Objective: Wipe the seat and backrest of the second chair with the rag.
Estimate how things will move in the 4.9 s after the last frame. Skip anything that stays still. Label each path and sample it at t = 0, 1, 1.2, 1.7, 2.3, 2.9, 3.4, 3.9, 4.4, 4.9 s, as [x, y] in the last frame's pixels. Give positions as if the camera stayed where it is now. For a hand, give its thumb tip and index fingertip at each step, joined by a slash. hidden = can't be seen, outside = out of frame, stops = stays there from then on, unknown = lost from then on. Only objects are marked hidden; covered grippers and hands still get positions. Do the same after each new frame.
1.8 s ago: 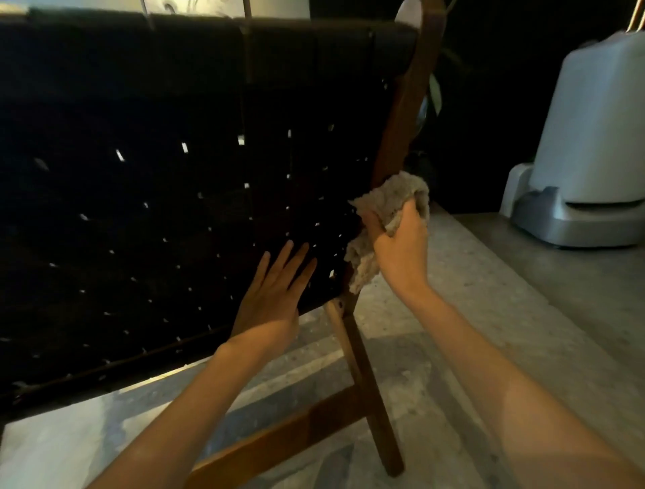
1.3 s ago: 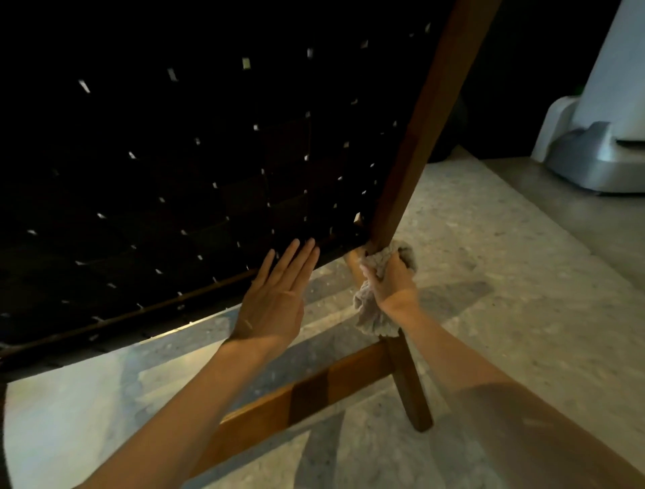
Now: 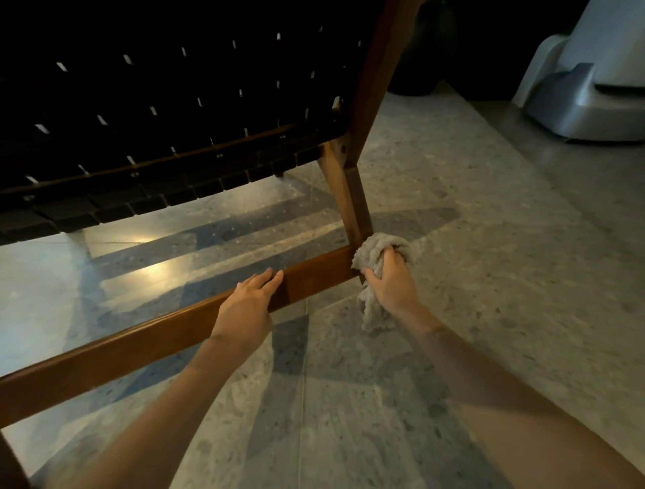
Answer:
gray fluffy rag: [379, 262] [212, 246] outside hidden hidden hidden hidden outside outside outside
left hand: [265, 305]/[280, 258] [191, 275]/[187, 248] outside unknown
right hand: [360, 266]/[378, 243] [189, 292]/[201, 205] outside unknown

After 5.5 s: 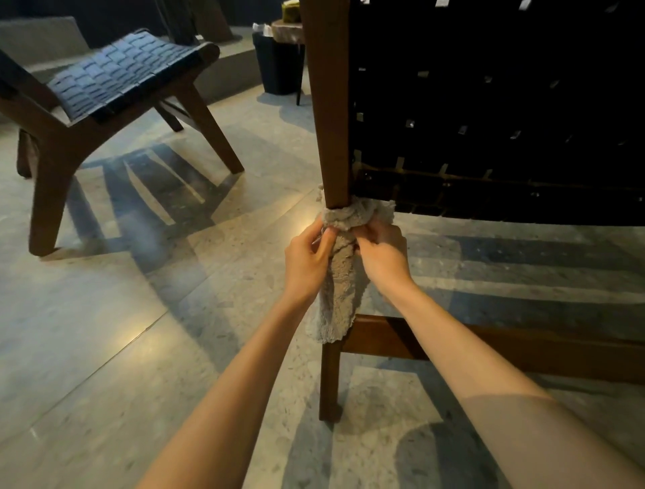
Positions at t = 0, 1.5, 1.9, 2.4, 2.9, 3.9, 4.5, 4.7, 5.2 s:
gray fluffy rag: [342, 267] [389, 361] [384, 348] [457, 353] outside [502, 353] [429, 352] [435, 356] [439, 322]
left hand: [331, 227]/[340, 218] [367, 357]/[359, 304] [370, 341]/[372, 301] [447, 354]/[425, 318] [631, 355]/[625, 326] [494, 370]/[473, 312] [396, 353]/[369, 298] [412, 341]/[391, 285] [436, 296]/[433, 291]
right hand: [355, 222]/[351, 226] [393, 328]/[390, 277] [381, 355]/[377, 295] [453, 360]/[451, 300] [644, 384]/outside [500, 367]/[510, 313] [455, 333]/[433, 316] [442, 330]/[439, 320] [450, 275]/[447, 284]

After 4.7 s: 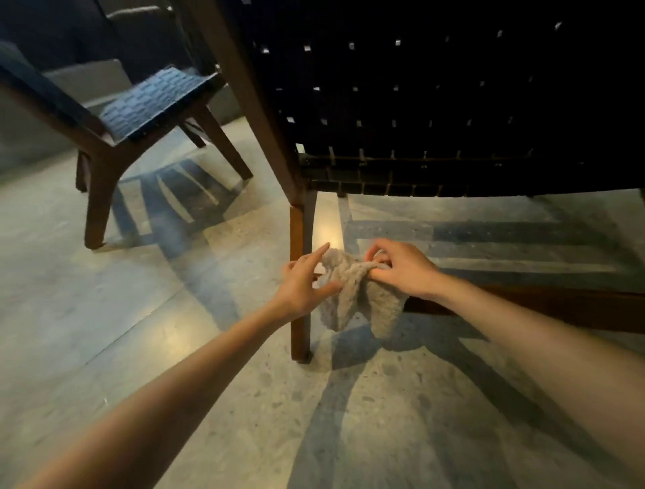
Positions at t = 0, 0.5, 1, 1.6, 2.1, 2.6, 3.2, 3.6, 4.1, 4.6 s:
gray fluffy rag: [358, 290] [359, 264] [357, 266] [321, 197] [311, 245] [315, 218] [348, 256] [453, 271] [639, 253] outside
left hand: [342, 280]/[331, 242] [352, 243]/[351, 240] [325, 244]/[327, 238] [295, 216]/[286, 191] [295, 228]/[291, 213] [291, 234]/[290, 217] [324, 240]/[318, 229] [452, 244]/[450, 237] [618, 235]/[609, 220] outside
right hand: [364, 271]/[361, 263] [369, 230]/[371, 239] [367, 236]/[372, 228] [312, 197]/[312, 188] [309, 244]/[303, 232] [310, 213]/[311, 201] [360, 239]/[361, 221] [463, 244]/[470, 233] outside outside

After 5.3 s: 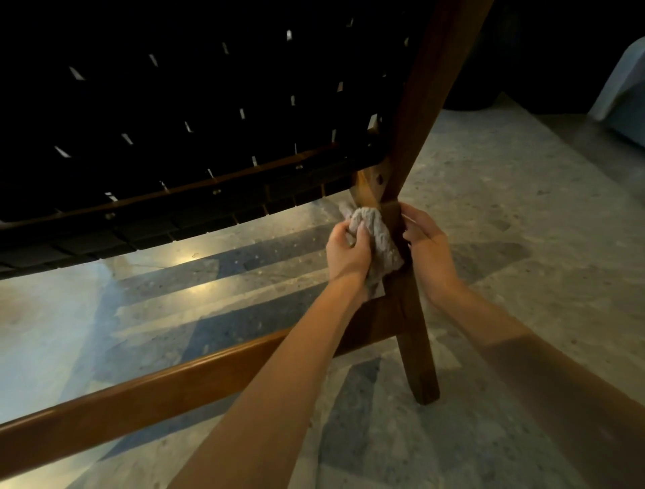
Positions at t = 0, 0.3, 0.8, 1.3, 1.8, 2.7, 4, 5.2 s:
gray fluffy rag: [377, 245] [367, 210] [356, 231] [313, 264] [305, 293] [326, 208] [76, 283] outside
left hand: [360, 223]/[365, 222] [358, 210]/[357, 197] [349, 226]/[346, 211] [296, 237]/[291, 227] [269, 262]/[278, 265] [237, 264]/[239, 234] outside outside
right hand: [409, 231]/[393, 203] [401, 231]/[394, 201] [384, 254]/[399, 238] [331, 244]/[333, 241] [297, 245]/[305, 237] [328, 204]/[342, 200] [56, 282]/[66, 262] outside

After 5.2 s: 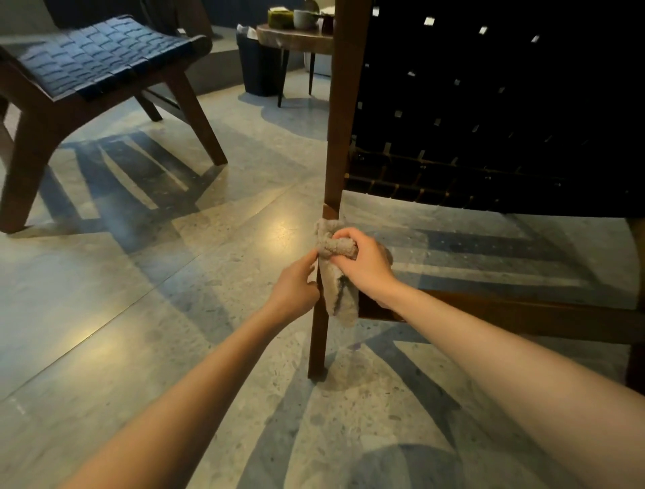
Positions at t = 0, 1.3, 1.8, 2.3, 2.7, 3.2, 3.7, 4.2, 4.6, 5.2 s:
gray fluffy rag: [339, 264] [65, 90] hidden outside outside outside outside [293, 119] [297, 132] [287, 150]
left hand: [314, 285]/[326, 242] [33, 73]/[30, 67] unknown
right hand: [329, 253]/[329, 239] [56, 70]/[63, 40] unknown

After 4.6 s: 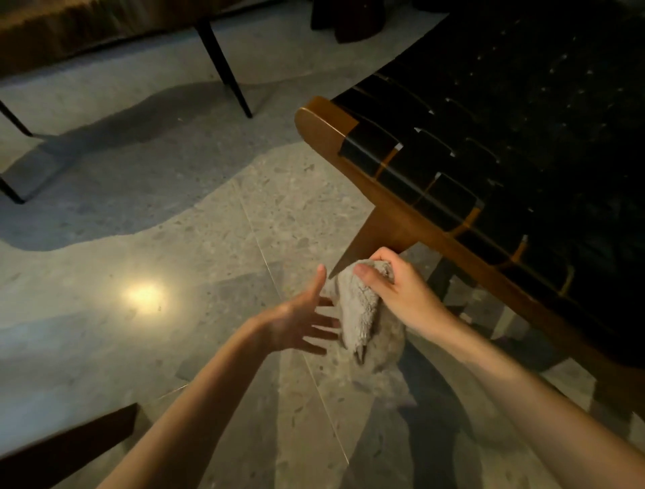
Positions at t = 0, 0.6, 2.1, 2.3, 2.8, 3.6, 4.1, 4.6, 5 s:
gray fluffy rag: [367, 313] [359, 346] [373, 352] [365, 343] [299, 280] [331, 165] [309, 143] [400, 220] [521, 314]
left hand: [324, 267]/[341, 306] [290, 288]/[295, 295] [322, 313]/[309, 317] [341, 298]/[351, 301] [293, 245]/[273, 235] [348, 169]/[329, 137] [307, 139]/[288, 112] [418, 231]/[399, 204] [547, 323]/[523, 284]
right hand: [355, 268]/[358, 273] [369, 324]/[365, 313] [406, 348]/[421, 343] [378, 343]/[391, 345] [430, 279]/[400, 252] [453, 211]/[440, 157] [454, 216]/[435, 156] [520, 231]/[504, 201] outside/[632, 295]

